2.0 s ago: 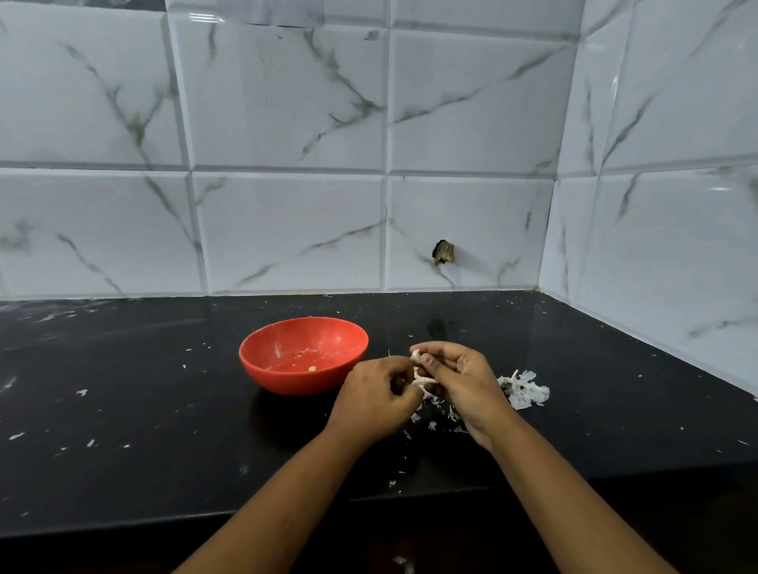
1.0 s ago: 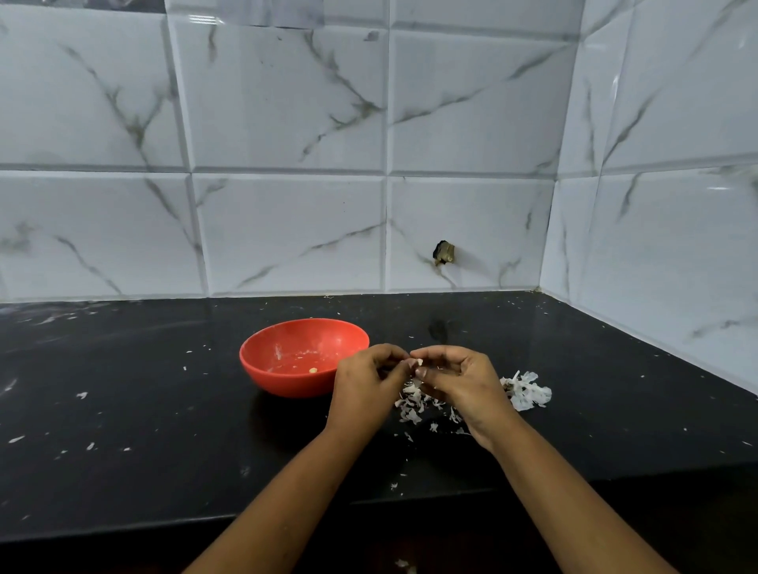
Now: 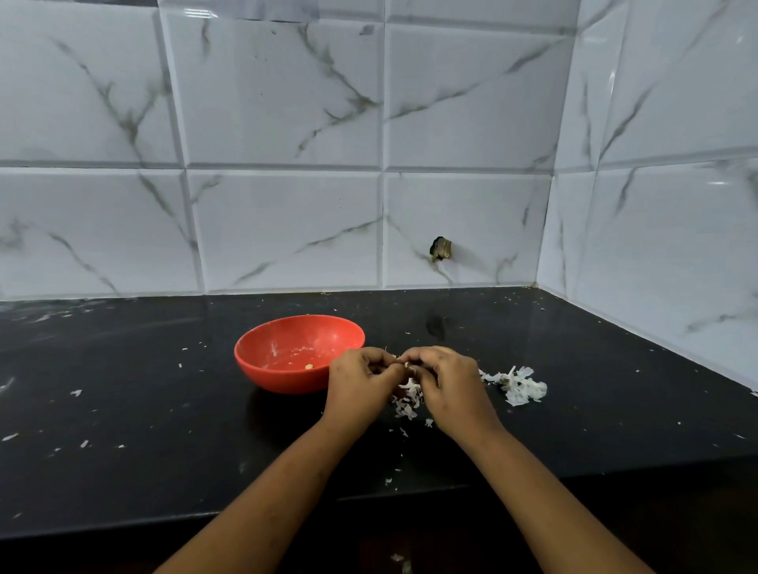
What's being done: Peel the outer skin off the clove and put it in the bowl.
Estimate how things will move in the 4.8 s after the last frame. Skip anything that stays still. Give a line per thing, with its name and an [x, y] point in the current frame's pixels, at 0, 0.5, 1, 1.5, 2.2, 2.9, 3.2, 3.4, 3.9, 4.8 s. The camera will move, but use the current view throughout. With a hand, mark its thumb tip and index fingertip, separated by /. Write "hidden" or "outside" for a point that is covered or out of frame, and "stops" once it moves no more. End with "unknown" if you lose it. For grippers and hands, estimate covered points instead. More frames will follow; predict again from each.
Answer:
small garlic clove: [406, 365] [417, 349] [409, 354] [408, 357] [416, 364] [389, 333] [394, 337] [400, 342] [403, 349] [408, 360]
left hand: [397, 371]/[405, 373] [391, 376]/[398, 383] [406, 358]/[417, 347] [401, 358]/[409, 347] [401, 364]/[417, 352] [385, 341]/[392, 331] [390, 340]/[398, 332] [392, 344]/[404, 336] [411, 359]/[423, 353] [403, 358]/[413, 354]
right hand: [418, 367]/[400, 359] [420, 352]/[411, 339] [412, 361]/[410, 347] [414, 359]/[404, 359] [421, 368]/[425, 390] [448, 351]/[454, 376] [440, 356]/[427, 379] [433, 354]/[432, 377] [418, 350]/[408, 373] [419, 361]/[406, 363]

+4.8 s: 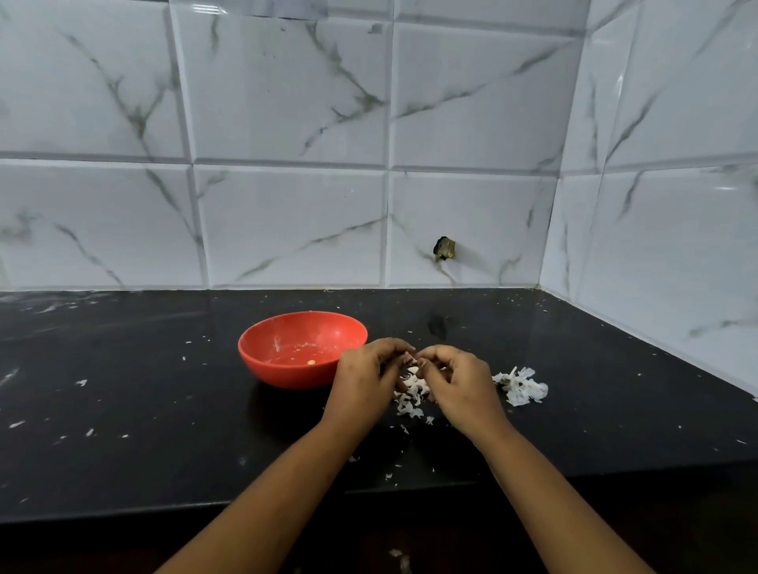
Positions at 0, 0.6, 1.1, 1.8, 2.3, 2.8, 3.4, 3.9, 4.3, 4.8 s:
left hand: [405, 356]/[415, 352] [404, 350]/[407, 335] [413, 353]/[419, 348] [401, 357]/[407, 352] [400, 361]/[407, 356] [406, 354]/[417, 359] [398, 351]/[406, 349] stops
right hand: [421, 359]/[408, 361] [419, 361]/[411, 367] [422, 357]/[412, 365] [417, 356]/[410, 361] [421, 361]/[413, 371] [422, 358]/[413, 365] [430, 364]/[425, 379] [418, 361]/[419, 368] stops

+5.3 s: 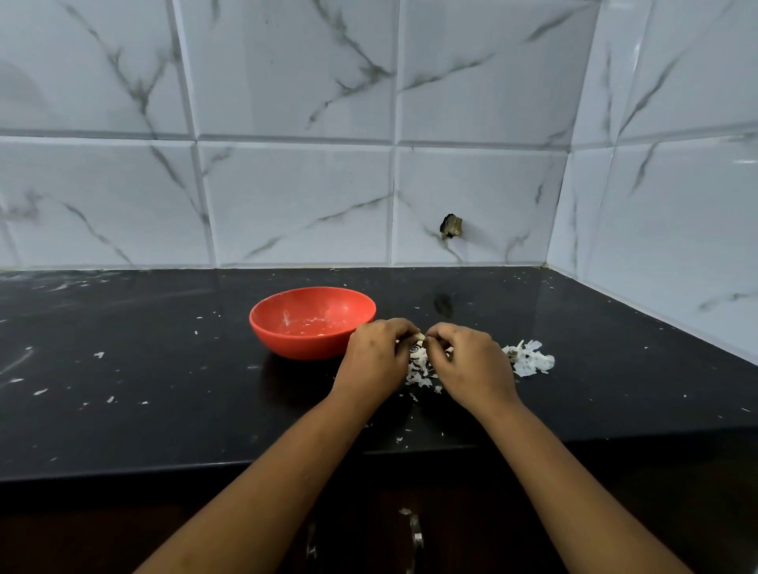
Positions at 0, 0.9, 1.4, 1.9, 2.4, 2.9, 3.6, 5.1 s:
small garlic clove: [420, 337] [400, 315] [412, 324] [426, 331] [427, 334] [427, 330] [423, 348] [410, 325]
left hand: [410, 336]/[420, 331] [398, 314]/[406, 318] [411, 325]/[414, 323] [422, 330]/[421, 322] [414, 335]/[412, 344] [420, 328]/[421, 329] [411, 331]/[403, 346] [403, 319]/[413, 318]
right hand: [428, 333]/[422, 337] [435, 340]/[430, 354] [442, 353]/[421, 351] [425, 331]/[419, 324] [424, 333]/[421, 332] [426, 329]/[424, 328] [421, 348]/[416, 344] [431, 339]/[425, 336]

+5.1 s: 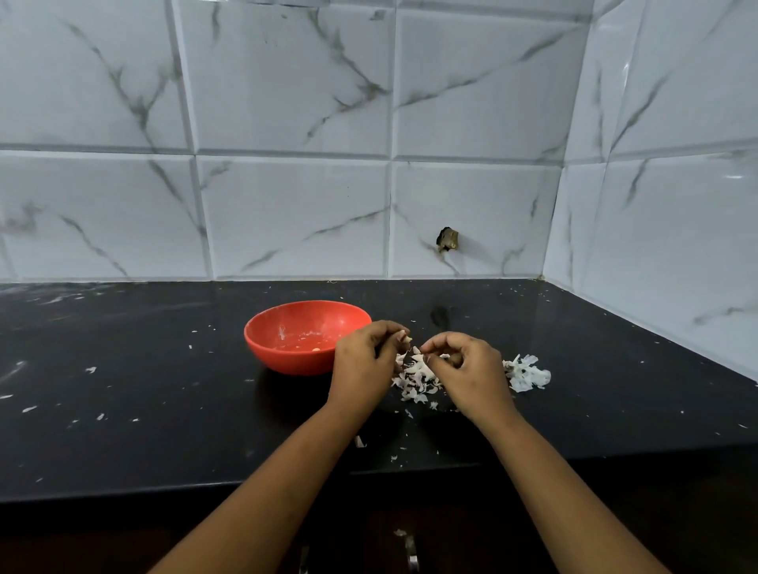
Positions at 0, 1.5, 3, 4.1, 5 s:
small garlic clove: [405, 340] [423, 344] [422, 356] [425, 356] [418, 349]
left hand: [398, 334]/[408, 333] [419, 346]/[431, 337] [420, 355]/[432, 353] [417, 358]/[435, 351] [410, 351]/[420, 351]
right hand: [427, 354]/[420, 352] [418, 350]/[425, 340] [418, 361]/[431, 365] [419, 360]/[429, 355] [420, 350]/[411, 341]

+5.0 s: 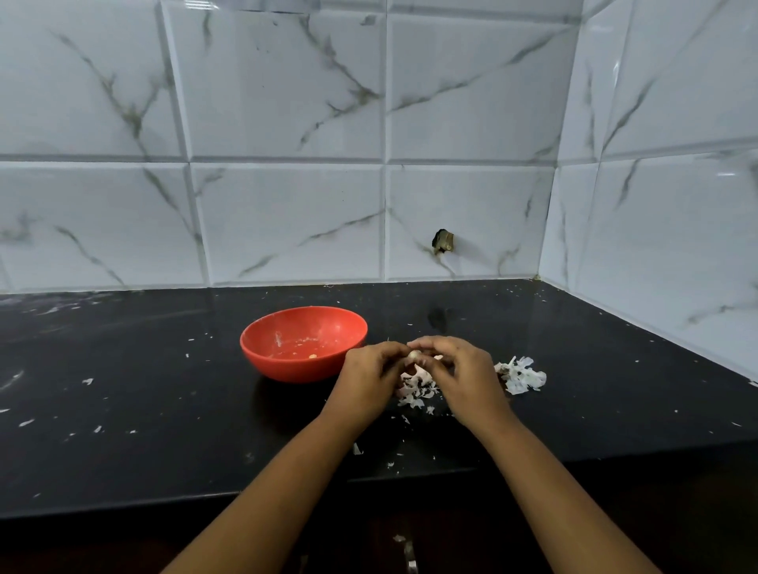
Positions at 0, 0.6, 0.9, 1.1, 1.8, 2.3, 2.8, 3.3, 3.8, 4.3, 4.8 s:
small garlic clove: [413, 355] [415, 356] [418, 359] [420, 362] [414, 356] [413, 357] [337, 328] [312, 356] stops
left hand: [405, 356]/[416, 356] [409, 352]/[406, 373] [405, 359]/[407, 375] [403, 361]/[409, 367] [410, 356]/[414, 356] [406, 354]/[400, 357] [327, 393]/[338, 388] [340, 380]/[344, 390] [364, 384]/[384, 375] [382, 372]/[399, 360] [389, 370]/[400, 361]
right hand: [415, 355]/[407, 346] [418, 354]/[418, 369] [422, 360]/[417, 368] [416, 366]/[400, 354] [432, 364]/[420, 361] [416, 356]/[408, 360] [343, 327]/[323, 330] [368, 304]/[357, 307] [410, 357]/[390, 361] [415, 354]/[396, 353] [411, 368]/[400, 367]

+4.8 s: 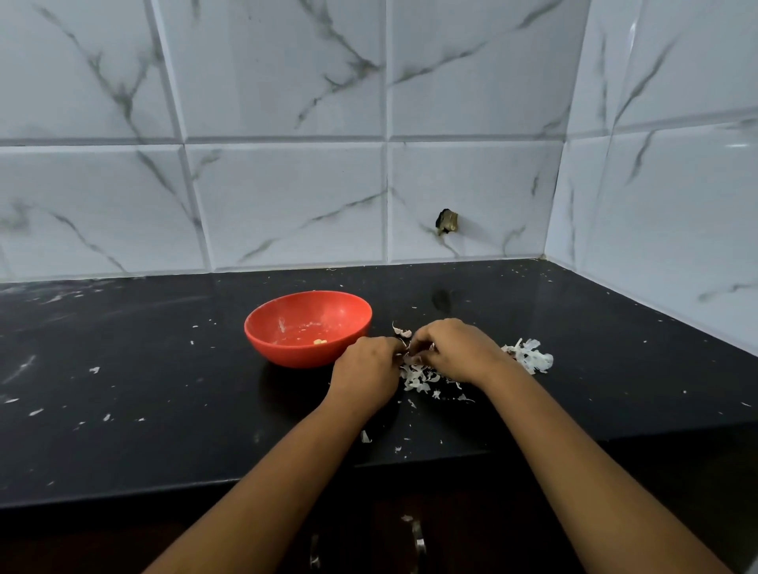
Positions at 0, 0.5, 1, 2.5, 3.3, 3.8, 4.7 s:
garlic clove with pinkish skin: [406, 352] [405, 339] [409, 333] [409, 338] [410, 341] [417, 337] [410, 333]
left hand: [395, 355]/[405, 345] [402, 338]/[403, 339] [403, 333]/[410, 328] [395, 341]/[410, 336] [394, 341]/[408, 335] [396, 341]/[414, 325] [404, 336]/[412, 334]
right hand: [416, 352]/[406, 351] [415, 337]/[408, 337] [411, 334]/[409, 332] [419, 342]/[413, 343] [418, 342]/[407, 352] [423, 337]/[415, 350] [425, 326]/[414, 323]

